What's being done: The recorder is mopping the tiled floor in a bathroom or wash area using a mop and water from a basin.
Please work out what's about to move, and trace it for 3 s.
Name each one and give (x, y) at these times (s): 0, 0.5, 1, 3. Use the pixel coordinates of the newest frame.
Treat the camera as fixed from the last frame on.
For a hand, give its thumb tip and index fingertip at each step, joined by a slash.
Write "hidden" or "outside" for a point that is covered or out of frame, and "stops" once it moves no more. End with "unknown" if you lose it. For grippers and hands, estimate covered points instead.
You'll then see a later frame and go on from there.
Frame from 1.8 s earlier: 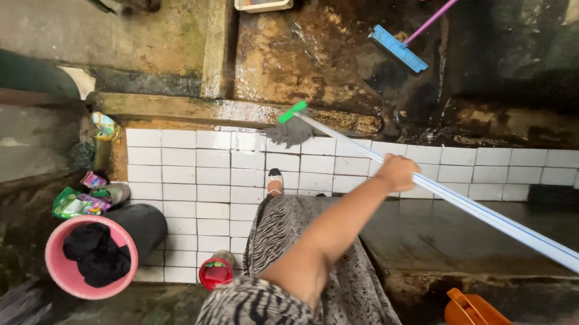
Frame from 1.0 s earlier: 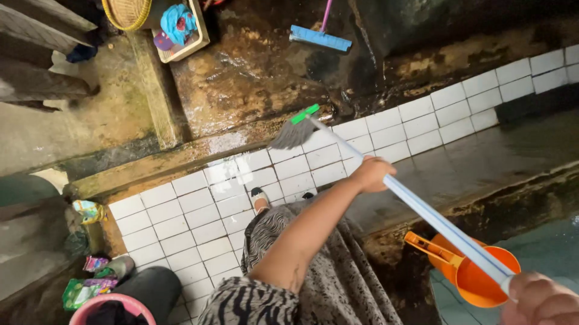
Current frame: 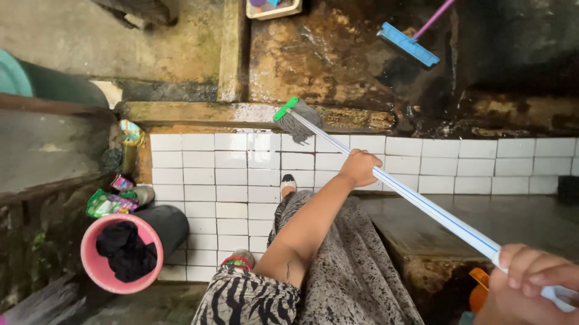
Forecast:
mop with green head and blue-white handle: (384, 177) (333, 135) (326, 151) (340, 162)
left hand: (376, 174)/(374, 173) (331, 135)/(330, 132) (329, 149)/(329, 147) (339, 160)/(336, 159)
right hand: outside/(538, 281) (502, 185)/(456, 193) (463, 168)/(474, 175) (426, 221)/(437, 220)

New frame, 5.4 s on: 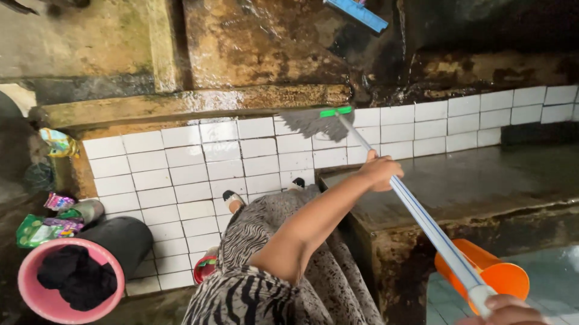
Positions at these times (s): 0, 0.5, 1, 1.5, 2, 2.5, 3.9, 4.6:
mop with green head and blue-white handle: (400, 190) (404, 174) (300, 194) (162, 303) outside outside outside outside
left hand: (392, 185)/(392, 185) (398, 171)/(398, 171) (300, 195)/(298, 190) (187, 266)/(177, 266) (159, 286)/(152, 290) (189, 314)/(181, 316) outside outside

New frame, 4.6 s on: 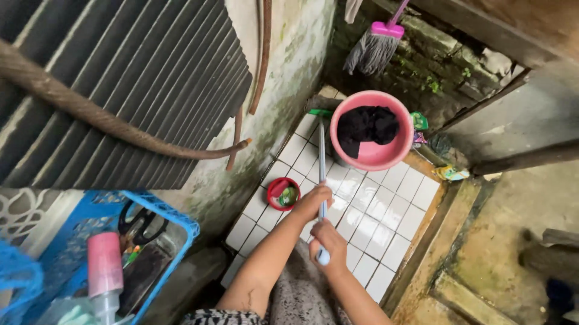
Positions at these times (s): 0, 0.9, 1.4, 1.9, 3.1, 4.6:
mop with green head and blue-white handle: (322, 175) (327, 176) (333, 149) (347, 141) (333, 151) (257, 280)
left hand: (332, 201)/(329, 200) (347, 204)/(342, 204) (341, 176)/(339, 174) (358, 167)/(356, 165) (340, 182)/(339, 180) (259, 304)/(259, 303)
right hand: (316, 235)/(313, 233) (348, 228)/(339, 229) (330, 200)/(325, 196) (359, 183)/(353, 176) (333, 205)/(328, 202) outside

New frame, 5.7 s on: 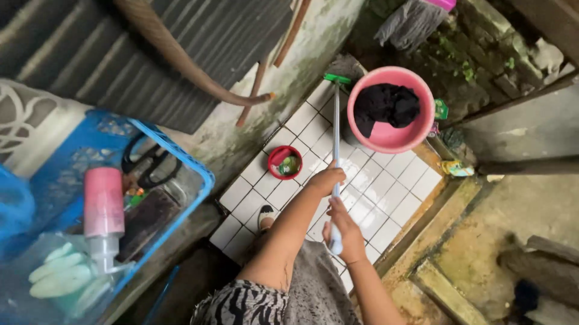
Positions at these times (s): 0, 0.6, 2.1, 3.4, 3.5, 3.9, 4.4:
mop with green head and blue-white handle: (336, 157) (393, 241) (523, 255) (519, 295) (521, 296) (490, 279) (427, 262)
left hand: (341, 183)/(342, 183) (403, 275)/(407, 266) (503, 247)/(500, 247) (509, 280)/(507, 281) (513, 285)/(513, 286) (469, 268)/(469, 269) (404, 249)/(404, 250)
right hand: (330, 222)/(330, 213) outside outside outside outside outside outside

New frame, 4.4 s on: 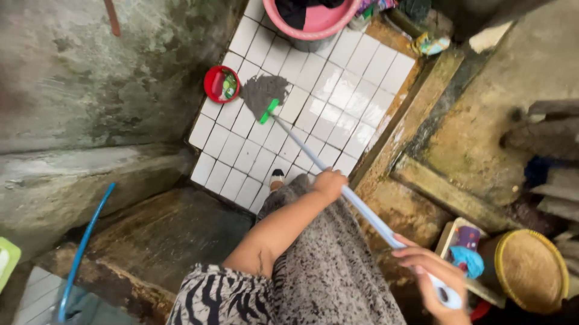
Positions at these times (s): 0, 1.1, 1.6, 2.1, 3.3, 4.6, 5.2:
mop with green head and blue-white handle: (350, 196) (313, 198) (234, 142) (273, 49) (201, 18) (193, 21) (194, 34)
small red soap bowl: (222, 84) (222, 84) (222, 84) outside outside stops
left hand: (342, 186)/(343, 186) (313, 190)/(312, 189) (247, 134)/(246, 135) (284, 60)/(286, 59) (218, 49)/(216, 44) (218, 34)/(206, 30) (214, 44)/(215, 46)
right hand: (420, 263)/(405, 263) (386, 245)/(373, 247) (266, 162)/(263, 167) (325, 37)/(320, 43) outside outside outside

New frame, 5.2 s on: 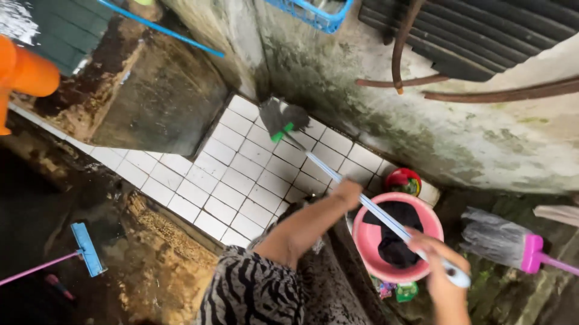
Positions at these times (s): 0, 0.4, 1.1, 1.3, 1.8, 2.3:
mop with green head and blue-white handle: (365, 201) (431, 216) (332, 170) (332, 128) (318, 140) (371, 141)
left hand: (358, 197)/(357, 195) (414, 215)/(413, 212) (335, 168)/(336, 164) (334, 134)/(333, 131) (323, 141)/(324, 136) (367, 144)/(365, 138)
right hand: (429, 248)/(414, 247) (564, 267)/(535, 261) (375, 198)/(373, 205) (376, 134)/(373, 140) (350, 154)/(352, 165) (438, 144)/(429, 160)

